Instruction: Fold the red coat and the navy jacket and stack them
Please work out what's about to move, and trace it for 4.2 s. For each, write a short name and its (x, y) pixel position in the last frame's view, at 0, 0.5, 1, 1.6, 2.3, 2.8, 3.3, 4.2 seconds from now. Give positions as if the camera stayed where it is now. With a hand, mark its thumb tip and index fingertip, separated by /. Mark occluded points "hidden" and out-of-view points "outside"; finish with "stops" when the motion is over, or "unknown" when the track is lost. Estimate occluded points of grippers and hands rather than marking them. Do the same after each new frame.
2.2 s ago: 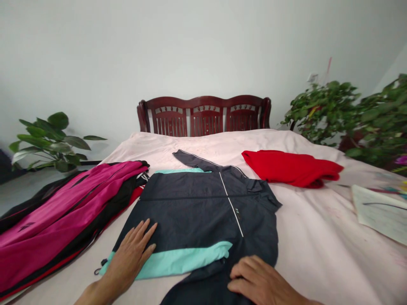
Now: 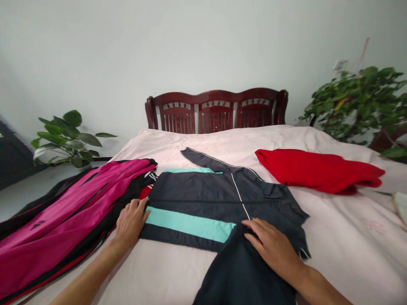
navy jacket with mint panels: (219, 212) (221, 215) (220, 215) (218, 212) (211, 206) stops
right hand: (249, 233)/(243, 225) (292, 282)/(268, 268) (292, 265)/(267, 250) (306, 256)/(279, 231) (278, 222)/(270, 220) (277, 223)/(268, 219) (269, 215)/(277, 228) (268, 225)/(271, 224)

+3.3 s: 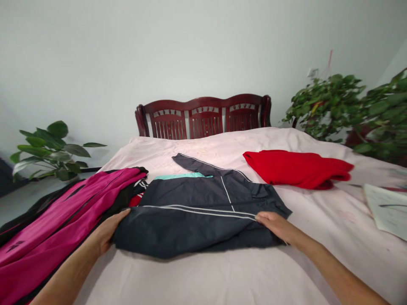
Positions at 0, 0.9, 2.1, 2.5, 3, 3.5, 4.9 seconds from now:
navy jacket with mint panels: (202, 212) (201, 211) (202, 210) (202, 211) (205, 210) (210, 208) (210, 220)
left hand: (133, 208)/(135, 217) (125, 186)/(125, 183) (149, 227)/(159, 222) (163, 237)/(173, 221) (163, 239)/(171, 222) (127, 234)/(127, 230) (137, 243)/(139, 231)
right hand: (255, 214)/(263, 225) (254, 224)/(257, 223) (258, 219)/(250, 215) (262, 227)/(251, 217) (244, 240)/(239, 219) (248, 238)/(246, 217) (269, 238)/(255, 228)

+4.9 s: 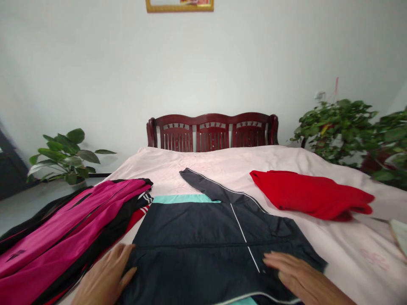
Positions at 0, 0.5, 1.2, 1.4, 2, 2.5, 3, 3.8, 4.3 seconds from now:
navy jacket with mint panels: (213, 247) (213, 247) (208, 239) (209, 237) (214, 247) (218, 244) (218, 245) (212, 248) (211, 250)
left hand: (135, 265)/(138, 251) (172, 224)/(173, 212) (167, 203)/(173, 194) (167, 199)/(172, 200) (178, 238)/(190, 218) (205, 207)/(215, 215) (196, 189)/(200, 185) (140, 194)/(145, 189) unknown
right hand: (280, 278)/(264, 263) (244, 223)/(239, 212) (230, 195)/(233, 190) (233, 190)/(234, 190) (238, 208)/(243, 217) (242, 210)/(230, 201) (249, 219)/(235, 210) (255, 228)/(244, 222) (251, 220)/(243, 216)

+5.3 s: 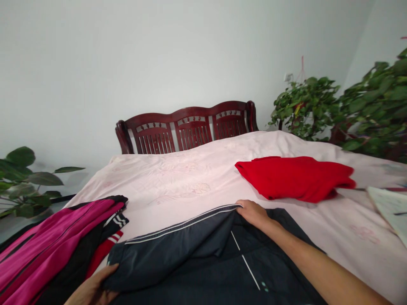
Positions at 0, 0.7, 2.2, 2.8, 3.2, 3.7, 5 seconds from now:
navy jacket with mint panels: (207, 264) (206, 266) (207, 274) (198, 266) (201, 273) (198, 276) (196, 277)
right hand: (238, 208)/(236, 211) (239, 209)/(238, 208) (254, 208)/(263, 208) (241, 201)/(244, 196) (222, 288)/(214, 261) (225, 262)/(227, 259) (230, 272)/(226, 253)

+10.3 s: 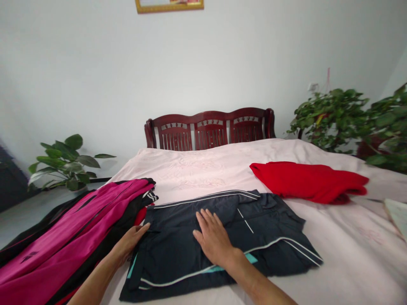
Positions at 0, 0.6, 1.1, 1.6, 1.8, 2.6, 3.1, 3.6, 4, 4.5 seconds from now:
navy jacket with mint panels: (216, 241) (217, 238) (237, 234) (245, 235) (244, 236) (237, 240) (187, 248) (215, 243) (228, 237) (231, 237)
left hand: (154, 222)/(151, 232) (162, 212)/(162, 205) (210, 204)/(208, 195) (228, 222)/(220, 206) (229, 224)/(222, 210) (200, 225)/(199, 222) (149, 231)/(149, 222) (200, 211)/(198, 198) (250, 259)/(242, 231) (257, 284)/(252, 248)
right hand: (195, 230)/(197, 213) (189, 213)/(188, 204) unknown

